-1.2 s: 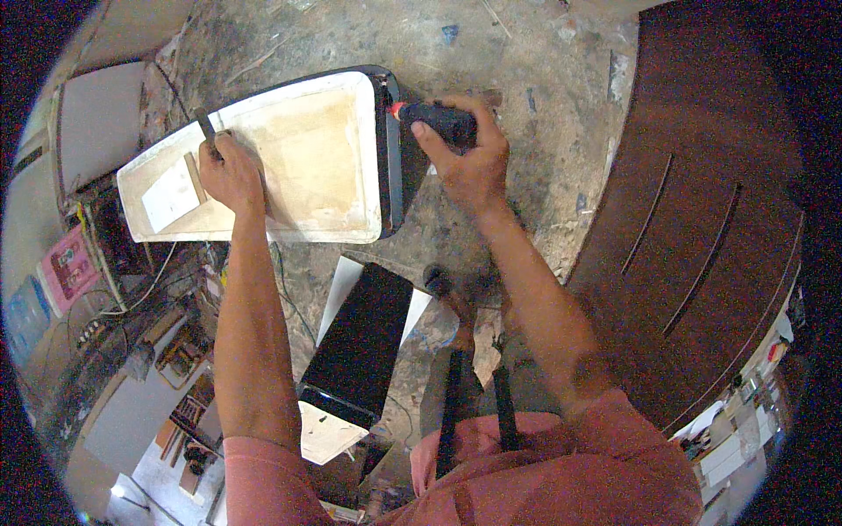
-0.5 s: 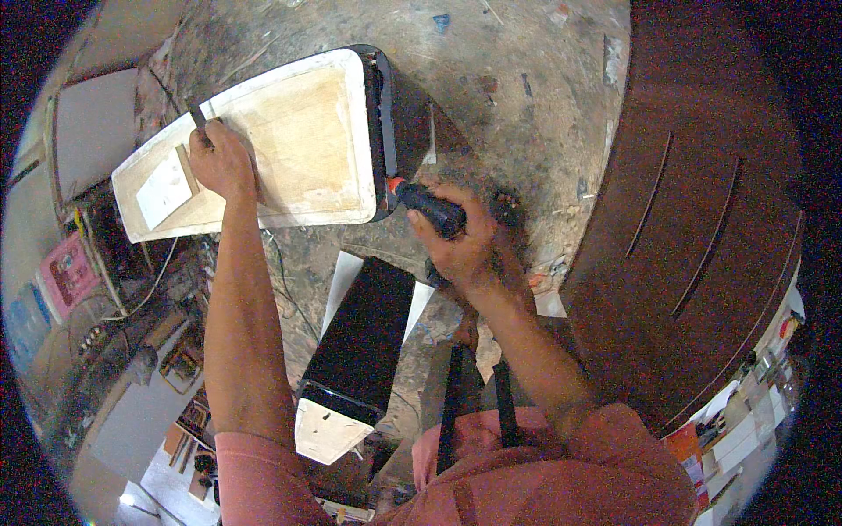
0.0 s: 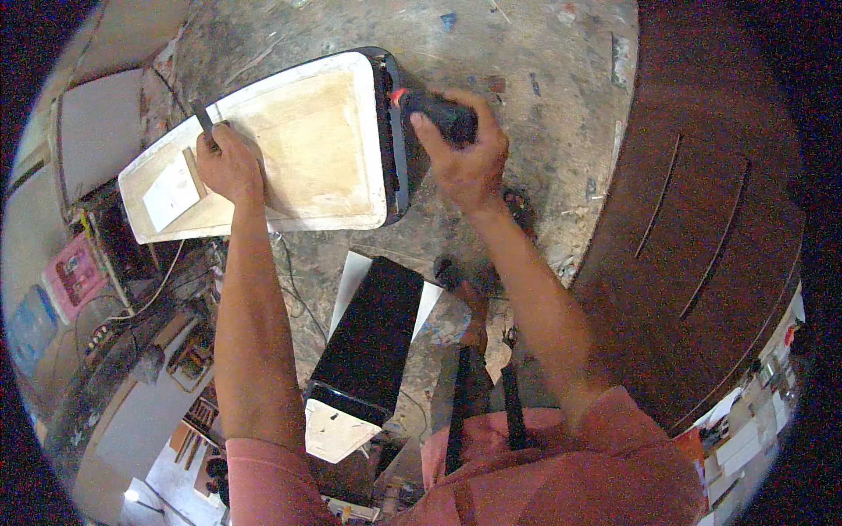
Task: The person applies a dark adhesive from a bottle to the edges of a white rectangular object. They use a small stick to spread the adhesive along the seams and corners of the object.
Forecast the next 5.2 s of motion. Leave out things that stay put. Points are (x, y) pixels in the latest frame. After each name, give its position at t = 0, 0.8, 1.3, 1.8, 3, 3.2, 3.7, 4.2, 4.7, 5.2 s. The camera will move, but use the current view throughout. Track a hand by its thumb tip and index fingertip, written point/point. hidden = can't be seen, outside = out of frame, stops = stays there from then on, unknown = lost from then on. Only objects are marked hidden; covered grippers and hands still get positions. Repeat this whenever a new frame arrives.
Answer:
dark adhesive bottle with red nozzle: (438, 114) (445, 236) (554, 244) (461, 244) (794, 337) (639, 98) (306, 79) (298, 47) hidden hidden
small flat spreading stick: (205, 125) (203, 124) (213, 124) (217, 120) hidden hidden hidden hidden hidden (714, 365)
left hand: (219, 125)/(225, 130) (218, 124)/(222, 130) (225, 129)/(237, 134) (231, 132)/(243, 130) (408, 302)/(408, 296) (422, 301)/(418, 293) (405, 418)/(405, 415) (549, 345)/(545, 348) (561, 390)/(559, 385) (724, 348)/(719, 346)
right hand: (420, 121)/(443, 98) (436, 239)/(453, 213) (546, 241)/(551, 219) (470, 237)/(474, 218) (623, 102)/(559, 16) (531, 52)/outside (333, 104)/(326, 90) (328, 60)/(293, 46) (417, 169)/(402, 161) (434, 344)/(432, 340)

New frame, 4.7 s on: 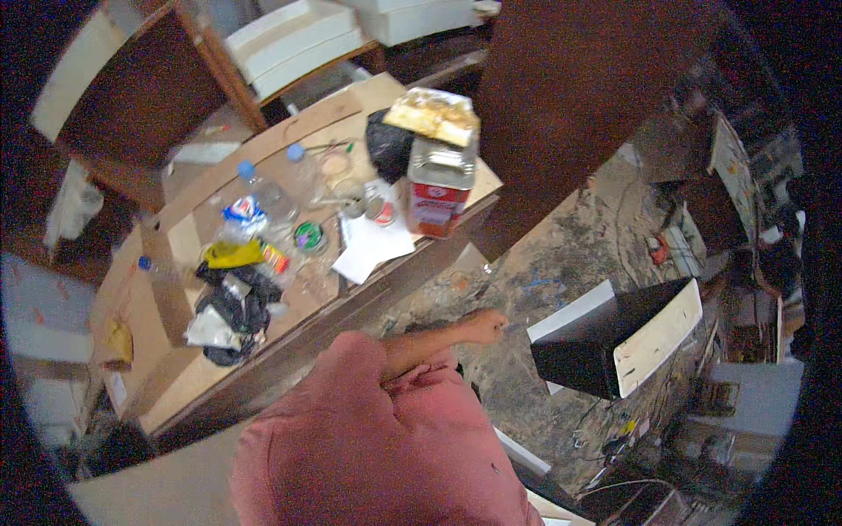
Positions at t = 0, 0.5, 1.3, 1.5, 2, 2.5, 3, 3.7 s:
small flat spreading stick: hidden (375, 309) hidden hidden hidden hidden hidden (534, 276)
left hand: (499, 332)/(498, 329) (368, 330)/(369, 322) (332, 295)/(338, 293) (326, 304)/(304, 280) (334, 286)/(323, 268) (415, 339)/(418, 330) (442, 280)/(445, 278) (538, 263)/(532, 265)
right hand: (492, 459)/(495, 460) (539, 408)/(540, 404) (477, 394)/(477, 394) (452, 399)/(453, 397) (460, 424)/(458, 427) (454, 434)/(454, 432) (437, 440)/(433, 441) (465, 405)/(458, 405)

